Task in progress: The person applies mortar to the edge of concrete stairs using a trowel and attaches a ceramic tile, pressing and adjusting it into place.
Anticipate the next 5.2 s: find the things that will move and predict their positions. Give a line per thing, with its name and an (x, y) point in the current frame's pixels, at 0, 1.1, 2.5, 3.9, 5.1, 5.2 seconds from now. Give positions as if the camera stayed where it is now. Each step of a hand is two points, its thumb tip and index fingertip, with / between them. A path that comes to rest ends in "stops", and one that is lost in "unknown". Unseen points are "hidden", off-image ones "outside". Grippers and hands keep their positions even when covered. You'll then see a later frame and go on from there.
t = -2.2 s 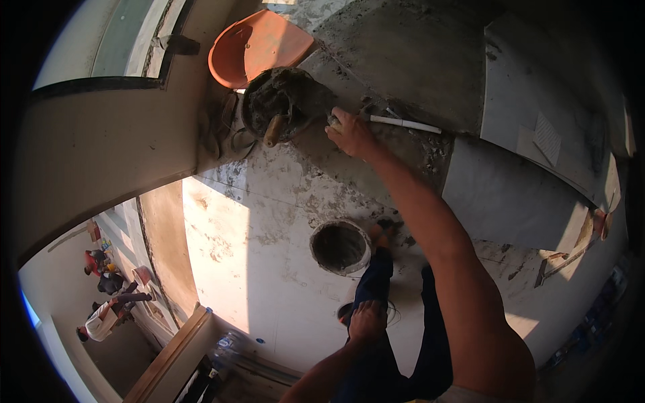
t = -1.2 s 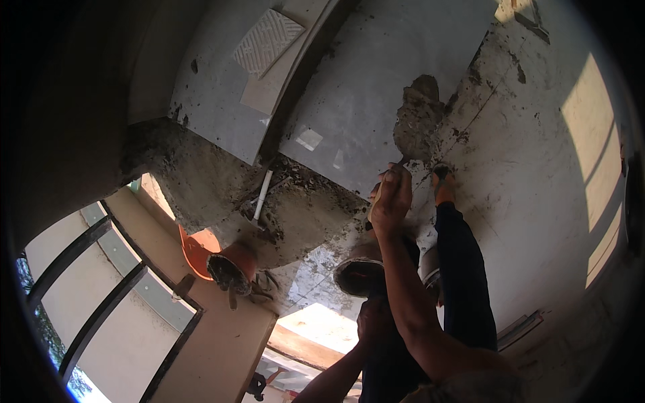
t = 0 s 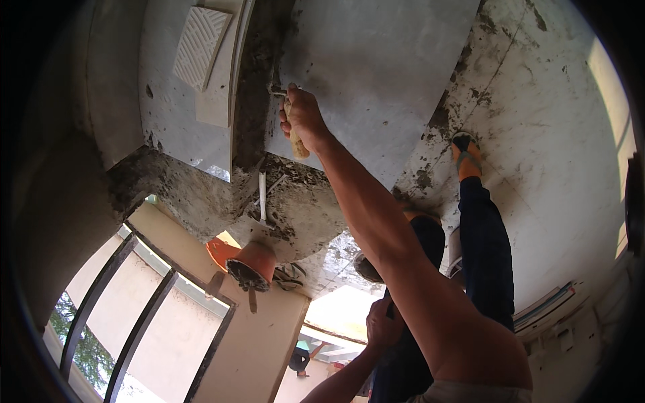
large wooden-handled trowel: (279, 93) (280, 86) (273, 100) (288, 141) (280, 125) (269, 115)
right hand: (290, 84)/(281, 108) (291, 81)/(284, 105) (283, 93)/(282, 113) (296, 144)/(298, 163) (283, 124)/(282, 144) (276, 111)/(276, 129)

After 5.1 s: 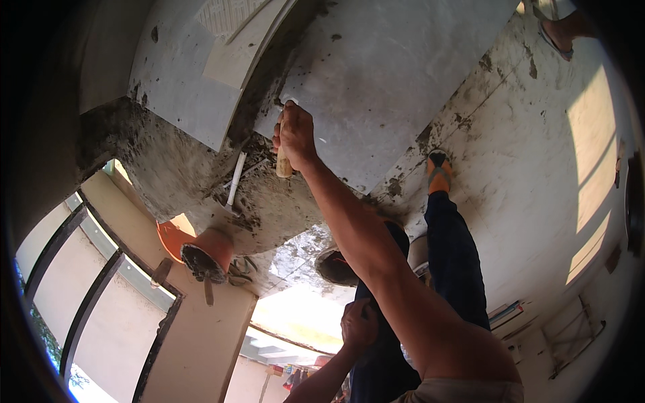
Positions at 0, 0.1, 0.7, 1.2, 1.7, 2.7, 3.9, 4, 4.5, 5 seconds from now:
large wooden-handled trowel: (282, 105) (274, 92) (268, 174) (245, 273) (194, 253) (212, 249) (403, 149) (396, 152) (255, 157) (263, 104)
left hand: (368, 308)/(369, 302) (369, 308)/(370, 302) (381, 309)/(381, 303) (410, 304)/(410, 299) (406, 306)/(405, 302) (392, 308)/(392, 305) (284, 313)/(272, 300) (278, 311)/(268, 300) (289, 316)/(276, 307) (291, 317)/(282, 311)
right hand: (286, 104)/(278, 124) (283, 90)/(277, 108) (276, 196)/(284, 201) (262, 280)/(255, 256) (196, 249)/(192, 242) (230, 259)/(221, 241) (373, 189)/(366, 179) (357, 176)/(357, 170) (240, 192)/(249, 185) (278, 107)/(267, 116)

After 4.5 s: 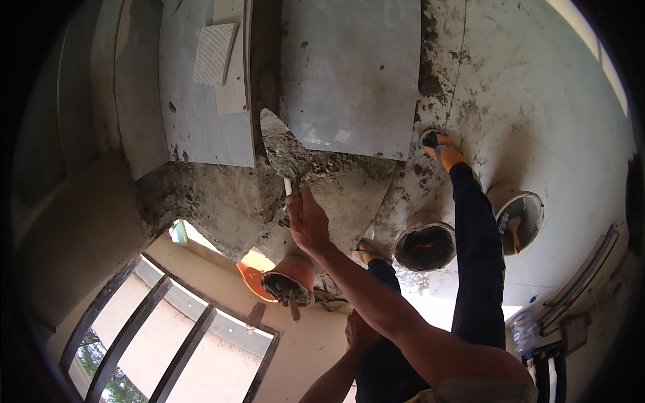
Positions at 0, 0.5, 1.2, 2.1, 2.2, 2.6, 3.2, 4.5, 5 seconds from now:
large wooden-handled trowel: (289, 161) (283, 122) (284, 117) (289, 165) (290, 146) (272, 111) (273, 149) (321, 263) (273, 274)
left hand: (380, 317)/(366, 311) (382, 317)/(373, 313) (377, 315)/(370, 312) (375, 313)/(368, 309) (376, 313)/(369, 310) (377, 316)/(370, 312) (375, 314)/(369, 310) (382, 322)/(377, 318) (384, 322)/(384, 320)
right hand: (286, 194)/(294, 188) (295, 118)/(292, 130) (295, 115)/(293, 134) (304, 170)/(308, 182) (305, 154)/(306, 170) (283, 112)/(285, 131) (290, 150)/(295, 161) (342, 277)/(345, 270) (288, 277)/(284, 270)

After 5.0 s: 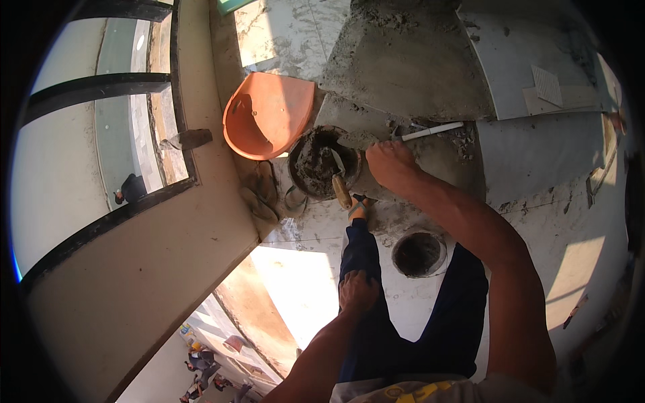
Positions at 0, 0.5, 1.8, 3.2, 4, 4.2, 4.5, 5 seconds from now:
large wooden-handled trowel: (360, 146) (336, 153) (369, 161) (355, 182) (355, 178) (384, 178) (488, 181) (469, 132)
small wooden-handled trowel: (339, 181) (339, 181) (340, 181) (293, 191) (293, 196) stops
left hand: (372, 280)/(365, 278) (369, 281)/(364, 278) (337, 202)/(355, 211) (286, 200)/(294, 209) (368, 273)/(355, 261) (369, 265)/(357, 253) (370, 248)/(362, 233) (368, 246)/(359, 232)
right hand: (378, 167)/(374, 157) (351, 158)/(355, 157) (380, 181)/(386, 170) (350, 200)/(360, 200) (361, 207)/(365, 188) (393, 201)/(383, 204) (473, 194)/(464, 193) (455, 132)/(456, 137)

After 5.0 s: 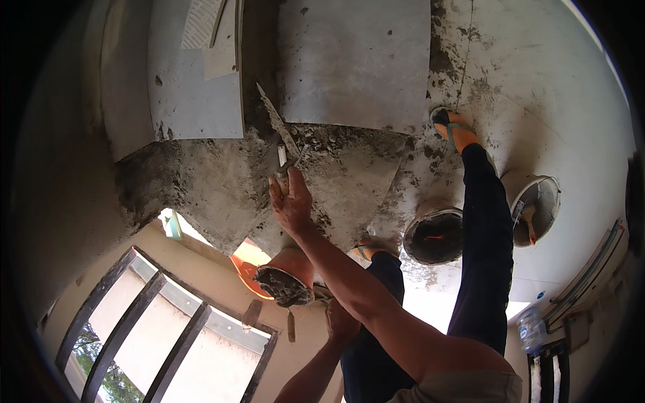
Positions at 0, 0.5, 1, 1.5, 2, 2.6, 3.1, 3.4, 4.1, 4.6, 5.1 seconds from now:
large wooden-handled trowel: (288, 143) (295, 133) (283, 142) (274, 136) (266, 156) (271, 134) (281, 174) (281, 156) (280, 165) (281, 172) (285, 135)
left hand: (363, 304)/(351, 296) (371, 307)/(362, 301) (377, 308)/(368, 303) (374, 306)/(366, 302) (369, 306)/(363, 302) (370, 307)/(365, 302) (368, 306)/(363, 301) (368, 308)/(363, 303) (374, 313)/(370, 308) stops
right hand: (277, 176)/(289, 168) (312, 146)/(307, 159) (301, 139)/(303, 163) (291, 135)/(292, 156) (281, 160)/(286, 176) (292, 136)/(300, 149) (301, 178)/(305, 191) (297, 164)/(294, 183) (297, 183)/(302, 194) (300, 179)/(307, 198) (303, 138)/(306, 159)

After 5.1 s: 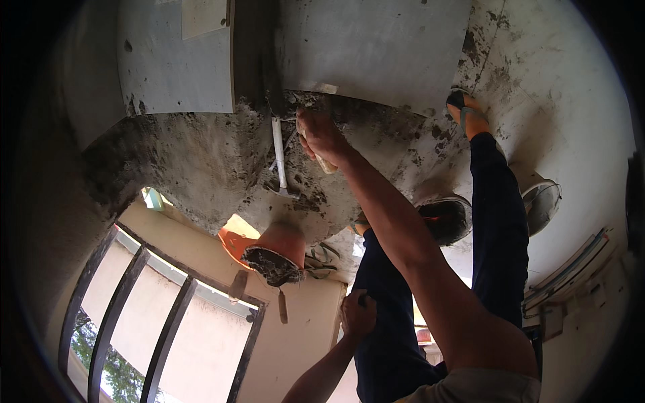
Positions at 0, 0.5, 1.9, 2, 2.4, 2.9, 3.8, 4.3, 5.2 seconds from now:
large wooden-handled trowel: (277, 107) (280, 159) (283, 56) (273, 44) (254, 48) (277, 151) (297, 239) (307, 245) (298, 253)
right hand: (299, 111)/(301, 135) (299, 164)/(306, 182) (301, 59)/(297, 83) (288, 41)/(284, 66) (280, 48)/(289, 69) (300, 165)/(308, 175) (319, 253)/(326, 249) (313, 258)/(318, 246) (326, 265)/(317, 244)

